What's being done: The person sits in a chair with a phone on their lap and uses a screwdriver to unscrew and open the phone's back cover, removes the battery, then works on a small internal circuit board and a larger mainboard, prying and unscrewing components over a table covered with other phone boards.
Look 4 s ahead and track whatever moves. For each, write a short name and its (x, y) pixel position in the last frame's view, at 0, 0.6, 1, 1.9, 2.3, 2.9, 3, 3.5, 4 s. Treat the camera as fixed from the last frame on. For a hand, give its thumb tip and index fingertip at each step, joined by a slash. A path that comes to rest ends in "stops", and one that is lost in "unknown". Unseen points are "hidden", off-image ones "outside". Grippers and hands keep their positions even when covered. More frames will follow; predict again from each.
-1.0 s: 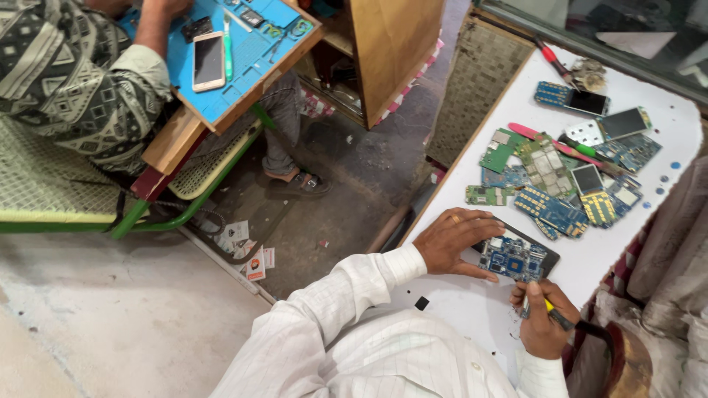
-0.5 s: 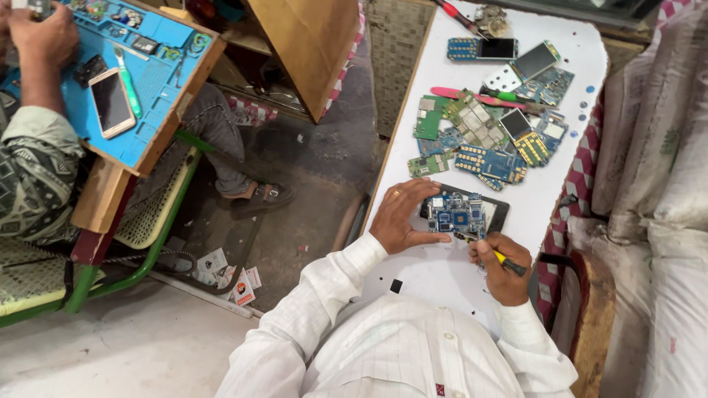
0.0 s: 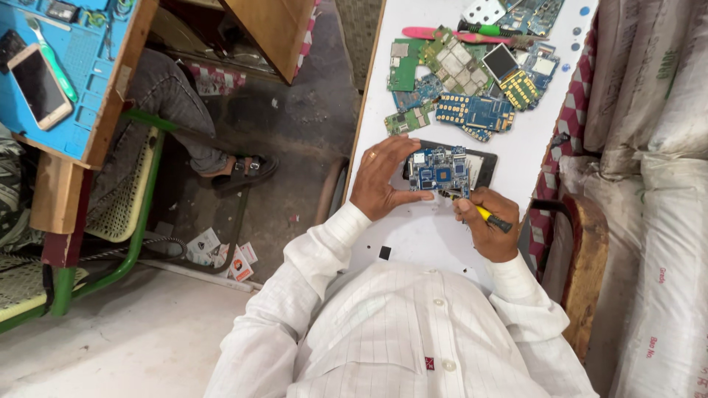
yellow and black screwdriver: (480, 210) (477, 211) (480, 186) (466, 188) stops
right hand: (462, 200)/(459, 207) (459, 206)/(457, 203) (447, 228)/(483, 166) (436, 234)/(467, 166) stops

